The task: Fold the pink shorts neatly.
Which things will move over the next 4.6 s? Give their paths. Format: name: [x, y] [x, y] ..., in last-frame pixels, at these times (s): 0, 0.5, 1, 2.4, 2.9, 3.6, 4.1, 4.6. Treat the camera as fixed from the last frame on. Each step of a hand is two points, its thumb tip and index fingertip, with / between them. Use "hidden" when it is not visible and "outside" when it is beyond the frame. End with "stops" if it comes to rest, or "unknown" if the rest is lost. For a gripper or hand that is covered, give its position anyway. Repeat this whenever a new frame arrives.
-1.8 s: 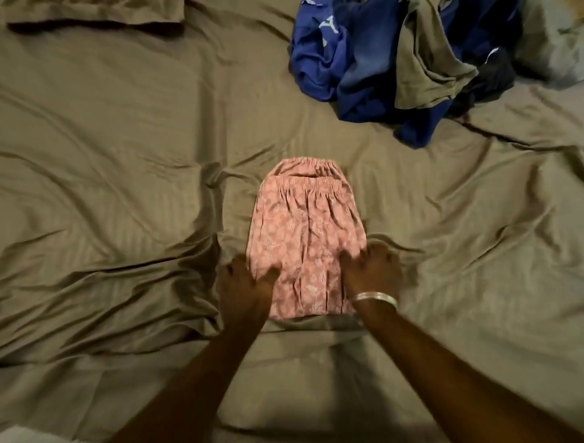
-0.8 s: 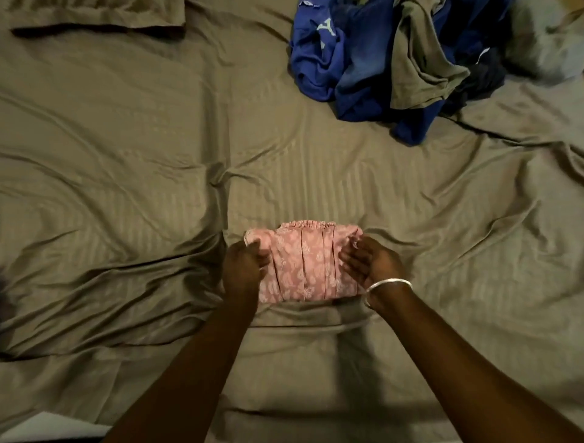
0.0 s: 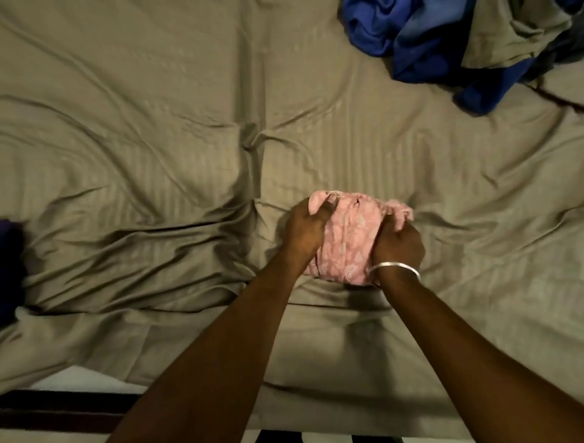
pink patterned shorts: [351, 237] [119, 290] [19, 299] [56, 294] [55, 294] [50, 295] [42, 294] [42, 297]
left hand: [333, 198]/[332, 202] [86, 238]/[115, 257] [23, 287]/outside [68, 279]/[66, 253] [67, 279]/[67, 252] [68, 277]/[68, 252] [65, 277]/[64, 253] [49, 292]/[42, 272]
right hand: [394, 207]/[391, 219] [188, 252]/[197, 250] [108, 258]/[144, 249] [112, 324]/[105, 278] [105, 321]/[111, 323] [132, 267]/[132, 273] [133, 308]/[131, 300] [135, 239]/[142, 246]

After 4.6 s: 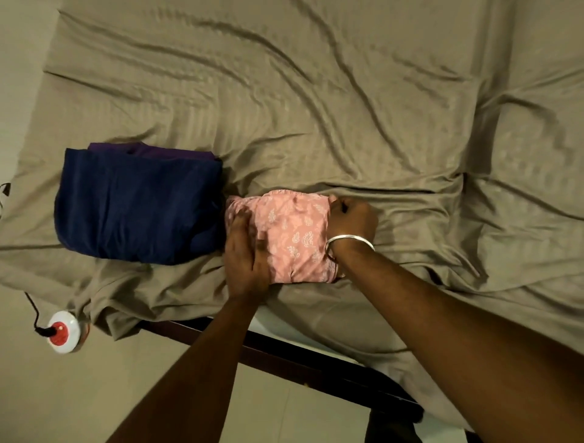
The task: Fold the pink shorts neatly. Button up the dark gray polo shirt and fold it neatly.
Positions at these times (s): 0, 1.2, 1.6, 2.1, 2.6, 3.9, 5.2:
pink patterned shorts: [287, 237] [343, 231] stops
left hand: [258, 231]/[245, 210] [526, 217]/[529, 191] outside outside outside outside unknown
right hand: [341, 194]/[337, 203] outside outside outside outside outside unknown

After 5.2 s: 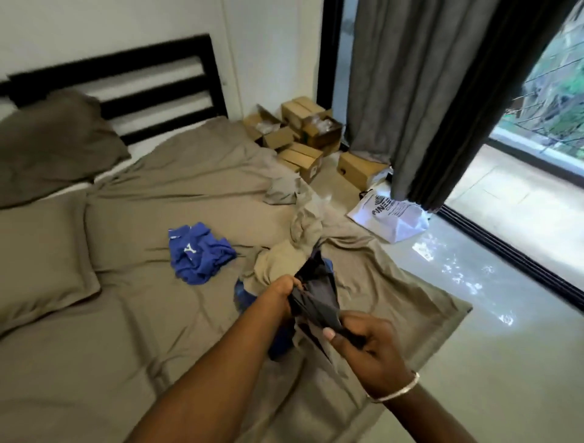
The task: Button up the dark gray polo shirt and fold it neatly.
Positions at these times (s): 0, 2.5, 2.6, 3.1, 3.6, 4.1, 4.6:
dark gray polo shirt: [318, 294] [333, 188] [324, 212] [161, 332] outside [146, 404] [191, 367]
left hand: [298, 290]/[304, 293] [300, 155]/[316, 155] [290, 170]/[296, 166] [110, 261]/[124, 231] outside [36, 360]/[32, 343] [98, 374]/[119, 325]
right hand: [322, 325]/[350, 345] [336, 171]/[320, 163] [333, 187]/[319, 180] [207, 280]/[179, 238] [98, 329]/[91, 304] [133, 311]/[104, 261] [150, 211]/[144, 188]

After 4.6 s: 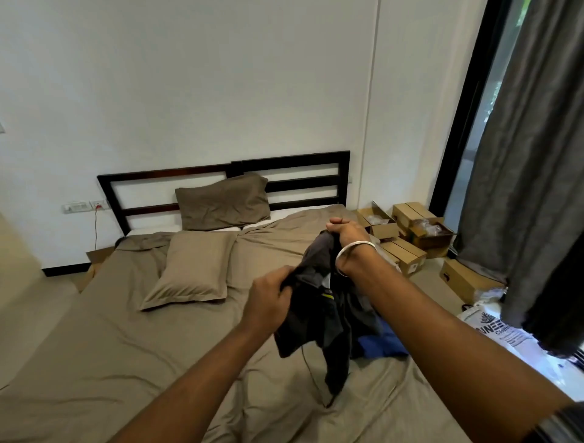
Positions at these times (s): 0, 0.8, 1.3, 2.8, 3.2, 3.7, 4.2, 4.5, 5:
dark gray polo shirt: [321, 306] [279, 345] [307, 330] [289, 296] [286, 295] [288, 304] [287, 315] [289, 336] [330, 371]
left hand: [289, 286]/[301, 272] [293, 221]/[306, 245] [310, 299]/[274, 267] [237, 263]/[240, 261] [229, 288]/[238, 265] [220, 242]/[231, 237] [232, 266]/[232, 261] [211, 308]/[225, 301] [276, 360]/[277, 340]
right hand: [326, 230]/[328, 220] [293, 246]/[295, 237] [301, 198]/[297, 211] [312, 192]/[305, 196] [331, 231]/[321, 217] [336, 227]/[323, 213] [340, 232]/[333, 230] [346, 257]/[338, 253] [374, 320]/[371, 327]

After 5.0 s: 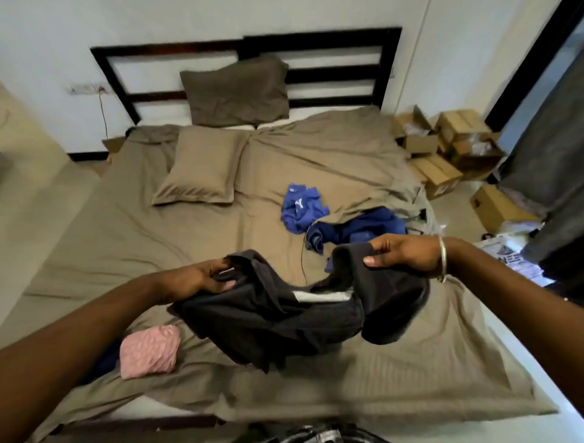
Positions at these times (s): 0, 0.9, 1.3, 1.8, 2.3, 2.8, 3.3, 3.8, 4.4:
dark gray polo shirt: [301, 311] [290, 325] [283, 323] stops
left hand: [243, 292]/[251, 270] [268, 303]/[268, 301] [270, 302]/[268, 299] [270, 302]/[269, 298] [270, 302]/[271, 299] [271, 302]/[272, 300] [273, 305]/[273, 301] [271, 304]/[273, 303] [264, 299]/[268, 298]
right hand: [364, 264]/[358, 272] [292, 305]/[293, 304] [279, 296]/[272, 292] [278, 300]/[277, 298] [276, 300]/[274, 298] [276, 300]/[275, 298] [276, 301]/[275, 298] [278, 301]/[275, 298] [284, 294]/[282, 285]

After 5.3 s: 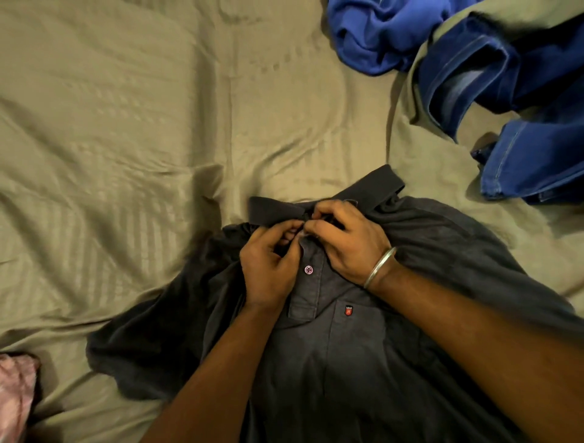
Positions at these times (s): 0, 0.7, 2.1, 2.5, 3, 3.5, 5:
dark gray polo shirt: [338, 329] [336, 330] [333, 336] [334, 339] [336, 339] [335, 338] [343, 358]
left hand: [297, 235]/[299, 220] [312, 240]/[308, 221] [299, 230]/[304, 218] [302, 226]/[303, 217] [305, 232]/[311, 226] [316, 238]/[310, 232] [250, 242]/[220, 210]
right hand: [316, 227]/[307, 221] [321, 225]/[312, 218] [322, 226]/[319, 218] [317, 229]/[308, 223] [322, 225]/[318, 214] [323, 225]/[319, 214] [401, 214]/[416, 194]

